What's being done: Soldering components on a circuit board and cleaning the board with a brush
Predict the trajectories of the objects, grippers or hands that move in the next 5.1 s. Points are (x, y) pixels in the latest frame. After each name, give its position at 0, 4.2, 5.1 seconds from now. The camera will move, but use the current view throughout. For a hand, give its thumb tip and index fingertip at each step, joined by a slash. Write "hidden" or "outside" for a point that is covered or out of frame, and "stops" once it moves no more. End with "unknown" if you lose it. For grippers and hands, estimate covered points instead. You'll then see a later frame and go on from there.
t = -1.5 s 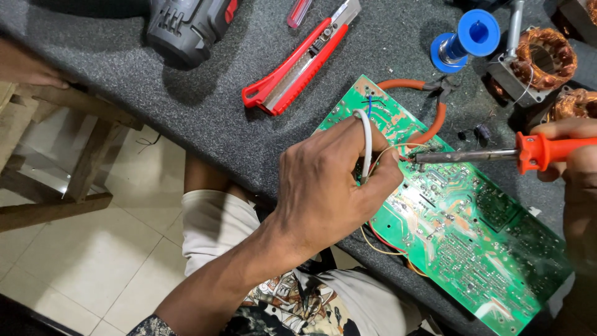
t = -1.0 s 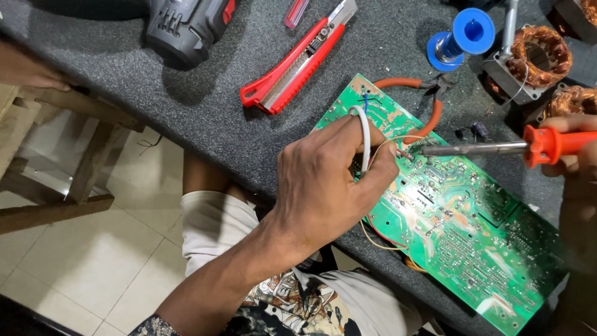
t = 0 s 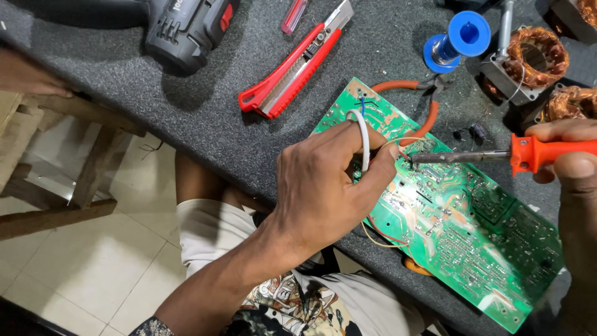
soldering iron with orange handle: (521, 155) (535, 163) (527, 199)
thin red and yellow wires: (366, 201) (384, 203) (378, 202)
left hand: (388, 148)/(374, 155) (394, 263)/(386, 242) (394, 243)/(396, 242)
right hand: (576, 158)/(553, 139) (562, 155)/(553, 146) outside/(582, 168)

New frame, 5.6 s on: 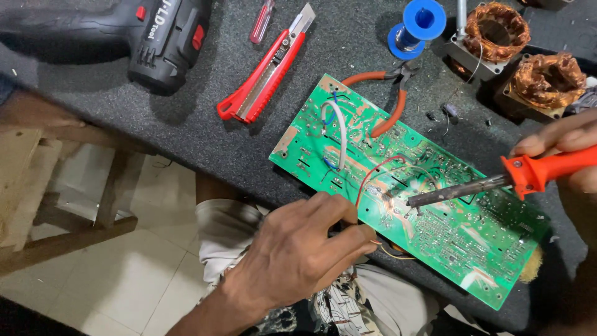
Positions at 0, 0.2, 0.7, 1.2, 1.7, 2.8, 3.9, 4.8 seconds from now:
soldering iron with orange handle: (516, 177) (518, 177) (525, 175) (531, 169) (534, 169) (546, 160) (565, 136) (520, 148)
green circuit board: (408, 191) (408, 191) (408, 191) (408, 191) (408, 191) (421, 198) (438, 185) (420, 192)
thin red and yellow wires: (358, 211) (361, 220) (367, 235) (358, 246) (366, 268) (430, 305) (450, 300) (404, 286)
left hand: (376, 241)/(363, 235) (383, 249)/(374, 247) (408, 287)/(379, 279) (416, 292)/(377, 295) (431, 299)/(407, 299) (456, 306)/(444, 302) (472, 286)/(463, 283) (434, 303)/(422, 292)
right hand: (576, 167)/(566, 139) (590, 166)/(571, 138) (596, 163)/(580, 133) outside/(587, 127) outside/(589, 129) outside outside outside/(570, 117)

